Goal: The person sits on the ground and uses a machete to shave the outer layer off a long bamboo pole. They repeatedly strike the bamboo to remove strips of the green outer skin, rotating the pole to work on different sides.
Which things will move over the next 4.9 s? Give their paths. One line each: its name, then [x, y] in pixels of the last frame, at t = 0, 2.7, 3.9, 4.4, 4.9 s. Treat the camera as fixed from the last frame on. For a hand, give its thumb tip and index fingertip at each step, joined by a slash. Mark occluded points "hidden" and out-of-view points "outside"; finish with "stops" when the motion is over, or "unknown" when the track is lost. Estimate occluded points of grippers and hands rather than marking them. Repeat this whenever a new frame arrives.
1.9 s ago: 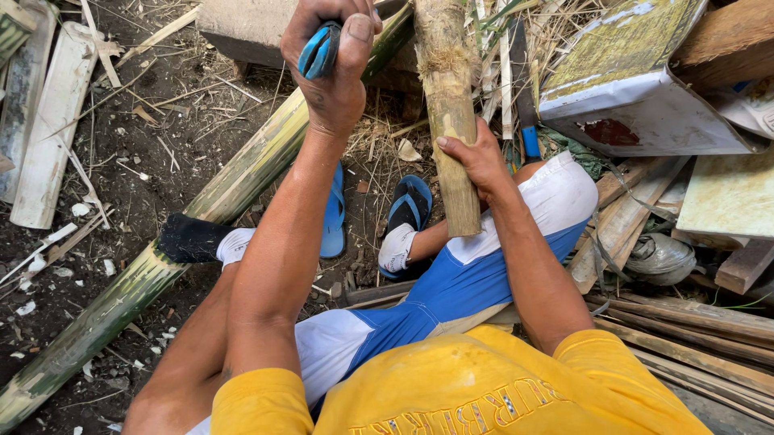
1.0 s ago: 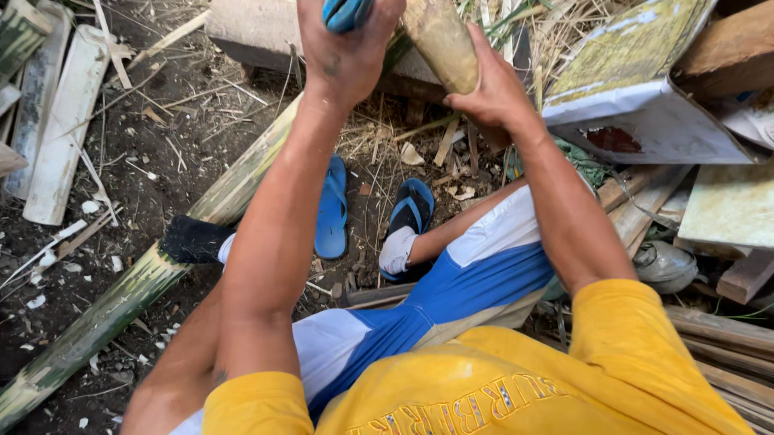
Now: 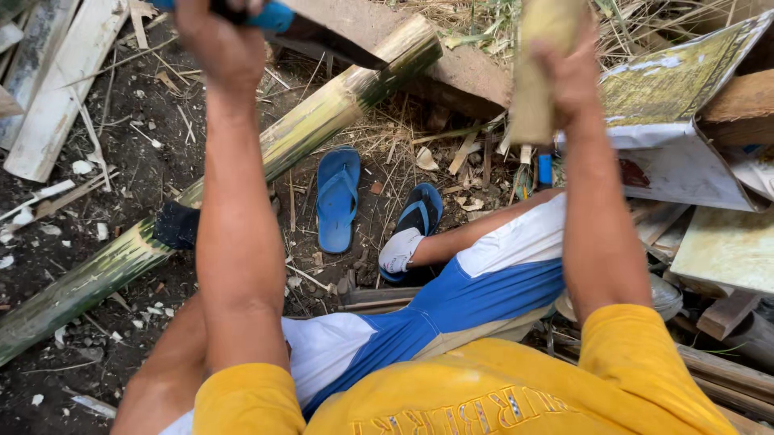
blue-handled machete: [296, 27] hidden [334, 35] [317, 63] [303, 85]
short tan bamboo club: [542, 54] [356, 93] [647, 17] [493, 54] [367, 103]
right hand: [533, 44]/[586, 1] [364, 135]/[380, 80] [579, 15]/outside [486, 77]/[530, 28] [378, 145]/[395, 94]

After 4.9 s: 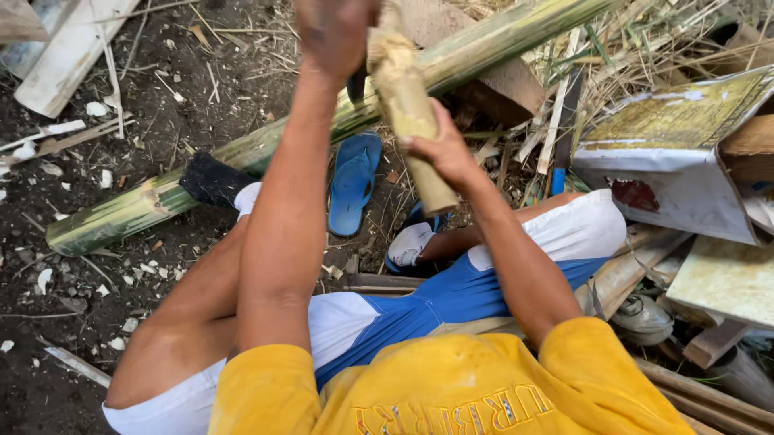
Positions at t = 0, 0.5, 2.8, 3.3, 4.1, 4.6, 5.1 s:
blue-handled machete: [358, 66] [293, 75] hidden [182, 135] [115, 178] [86, 202] [169, 73]
short tan bamboo club: [405, 97] [332, 109] [556, 15] [382, 66] [372, 65] [265, 131] [296, 141]
left hand: outside/[351, 7] outside/[268, 21] unknown
right hand: [410, 141]/[433, 93] [354, 153]/[379, 102] [477, 39]/[495, 17] [384, 95]/[396, 78] [337, 120]/[359, 95] [274, 192]/[282, 154] [314, 147]/[302, 154]

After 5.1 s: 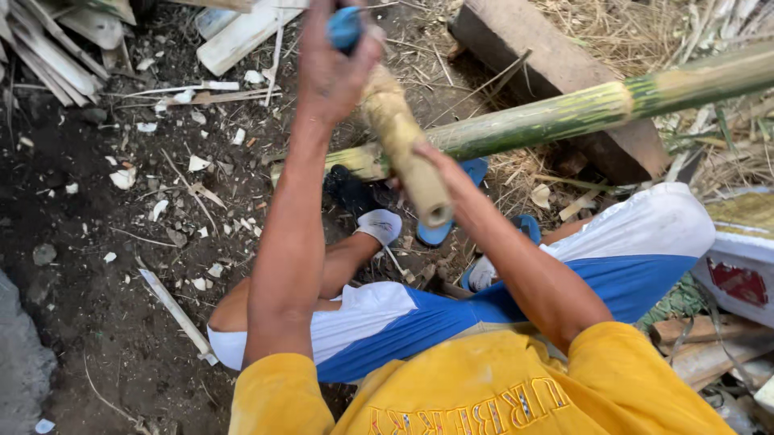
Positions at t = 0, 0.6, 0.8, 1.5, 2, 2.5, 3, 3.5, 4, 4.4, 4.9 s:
blue-handled machete: [348, 34] [630, 139] [636, 157] [624, 171] [585, 158] [582, 158] [586, 161] [581, 180] [585, 179] [642, 168] [667, 156]
short tan bamboo club: [399, 133] [656, 124] [683, 143] [669, 162] [629, 143] [618, 141] [623, 150] [628, 162] [634, 164] [666, 173] [626, 152]
long green bamboo pole: [556, 115] [556, 115] [556, 115] [494, 135] [386, 119] [378, 115] [364, 155] [351, 157] [360, 148] stops
left hand: [385, 36]/[367, 24] [568, 213]/[609, 227] [562, 228]/[601, 237] [543, 159]/[582, 98] [446, 145]/[457, 75] [508, 116]/[515, 55] [483, 160]/[508, 102] [468, 159]/[484, 103] [525, 179]/[555, 150] [616, 218]/[642, 211] [680, 259]/[688, 236]
right hand: [415, 142]/[398, 148] [693, 135]/[638, 113] [714, 160]/[658, 131] [649, 187]/[635, 175] [611, 161]/[606, 152] [590, 180]/[596, 169] [592, 181]/[599, 172] [607, 185]/[593, 176] [632, 183]/[607, 173] [683, 196]/[645, 175] [592, 229]/[590, 218]

